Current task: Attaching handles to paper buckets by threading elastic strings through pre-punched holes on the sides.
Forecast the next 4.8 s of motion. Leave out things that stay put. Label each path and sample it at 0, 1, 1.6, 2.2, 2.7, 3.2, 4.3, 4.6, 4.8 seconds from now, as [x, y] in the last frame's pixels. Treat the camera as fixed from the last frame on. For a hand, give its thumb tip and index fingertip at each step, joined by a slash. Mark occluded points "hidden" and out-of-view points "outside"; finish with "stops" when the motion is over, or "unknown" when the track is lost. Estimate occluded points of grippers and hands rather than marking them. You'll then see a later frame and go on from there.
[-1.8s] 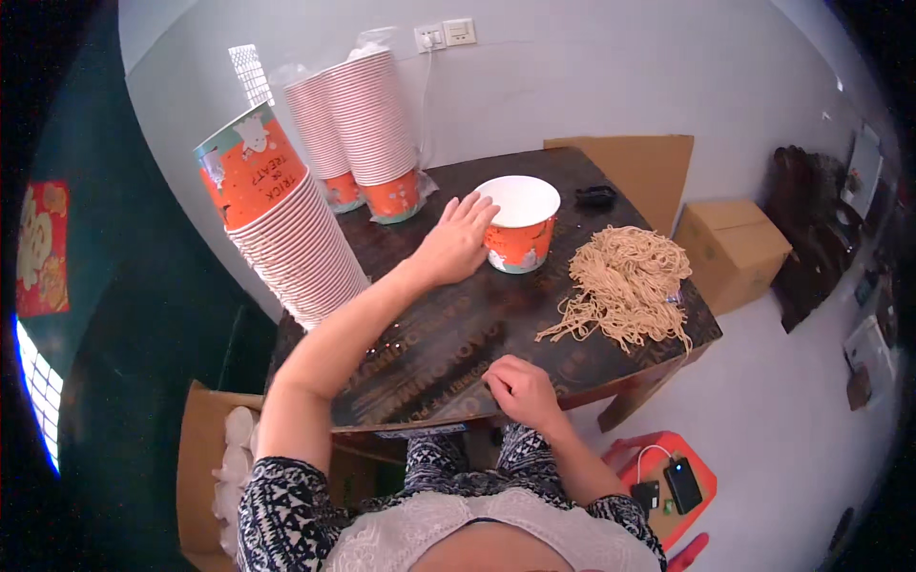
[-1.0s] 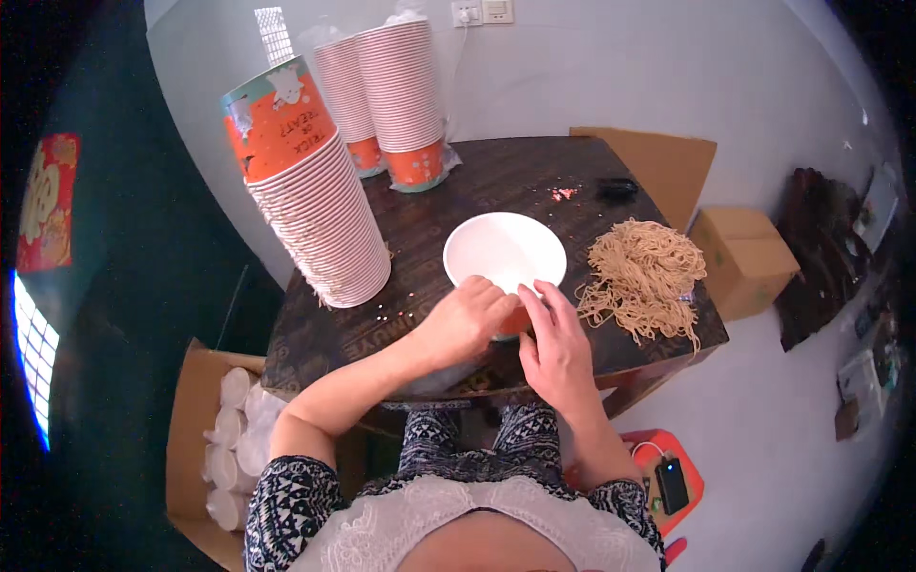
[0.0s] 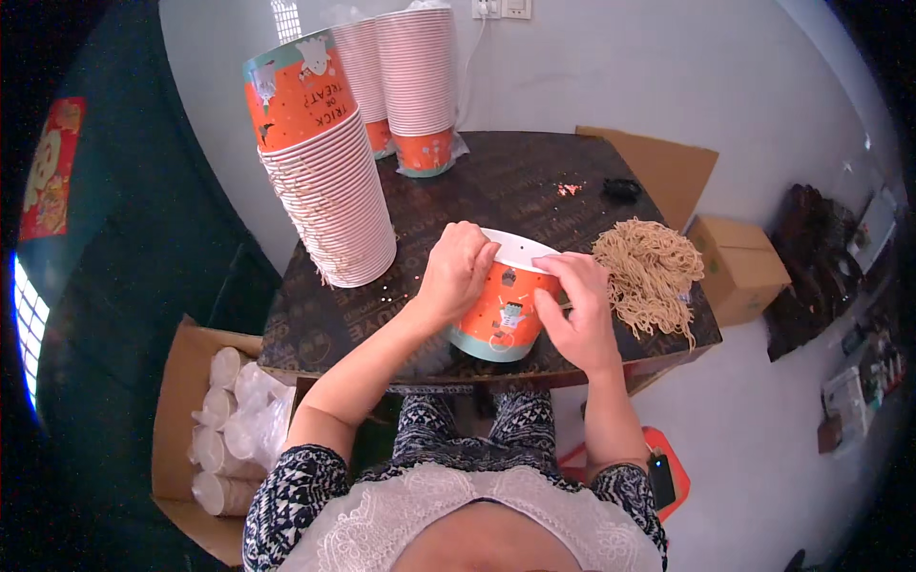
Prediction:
orange Halloween paper bucket: [504, 296] [509, 310] [510, 290] [501, 288] [502, 287] [502, 287] [545, 276] [568, 272] [582, 283]
left hand: [495, 249]/[483, 252] [496, 276]/[490, 272] [491, 299]/[490, 292] [505, 323]/[515, 320] [508, 324]/[511, 325] [510, 324]/[511, 324] [407, 264]/[407, 265] [399, 268]/[394, 271] [404, 295]/[367, 285]
right hand: [544, 293]/[541, 267] [543, 298]/[550, 289] [535, 307]/[542, 296] [521, 323]/[528, 309] [517, 326]/[526, 312] [519, 327]/[527, 315] [593, 307]/[600, 303] [626, 308]/[623, 297] [640, 314]/[631, 293]

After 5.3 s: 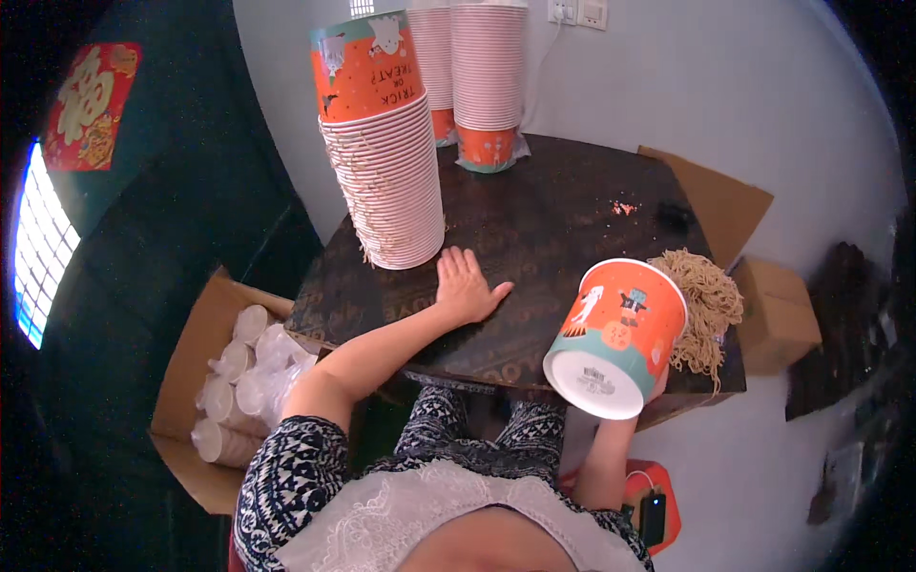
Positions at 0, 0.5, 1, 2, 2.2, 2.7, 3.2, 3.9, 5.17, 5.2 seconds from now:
orange Halloween paper bucket: [617, 335] [605, 353] [601, 353] [591, 356] [577, 330] [520, 281] stops
small paper punch scraps: [512, 255] [558, 235] [531, 236] [630, 238] stops
left hand: [506, 285]/[462, 248] [549, 230]/[510, 207] [517, 222]/[471, 213] [608, 182]/[615, 196] [566, 165]/[584, 184] [490, 245]/[506, 242] [491, 381]/[503, 387] [506, 392]/[511, 402] [541, 385]/[542, 392] [541, 385]/[541, 392]
right hand: [666, 349]/[650, 321] [658, 360]/[646, 335] [647, 357]/[642, 338] [650, 361]/[641, 344] [630, 354]/[636, 348] [522, 321]/[519, 310] [639, 297]/[634, 295] [665, 230]/[664, 236] [639, 278]/[638, 278] [643, 265]/[644, 268]

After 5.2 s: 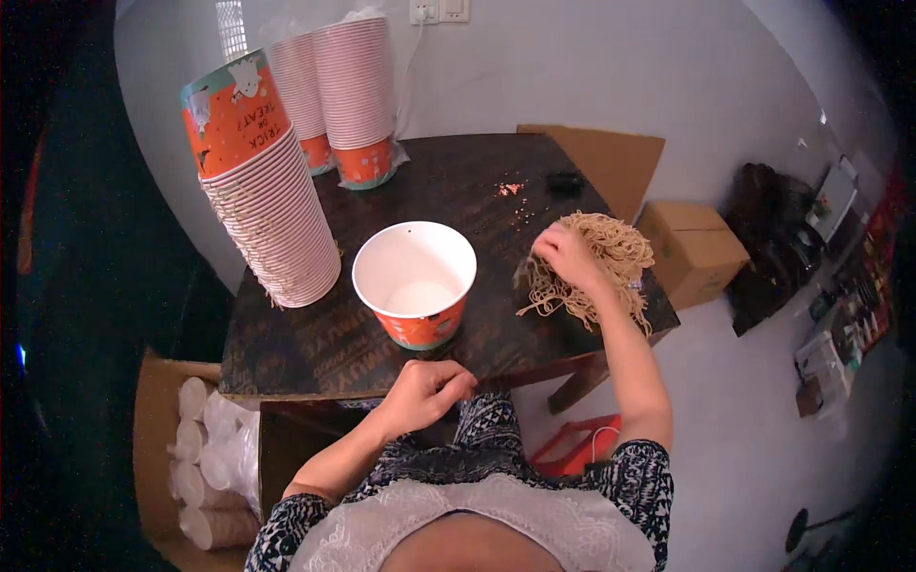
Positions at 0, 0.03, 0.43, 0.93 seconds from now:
tan elastic string: [528, 267] [534, 256] [551, 184] [554, 149]
right hand: [541, 250]/[540, 250] [541, 237]/[543, 239] [552, 139]/[547, 151] [550, 130]/[546, 138]

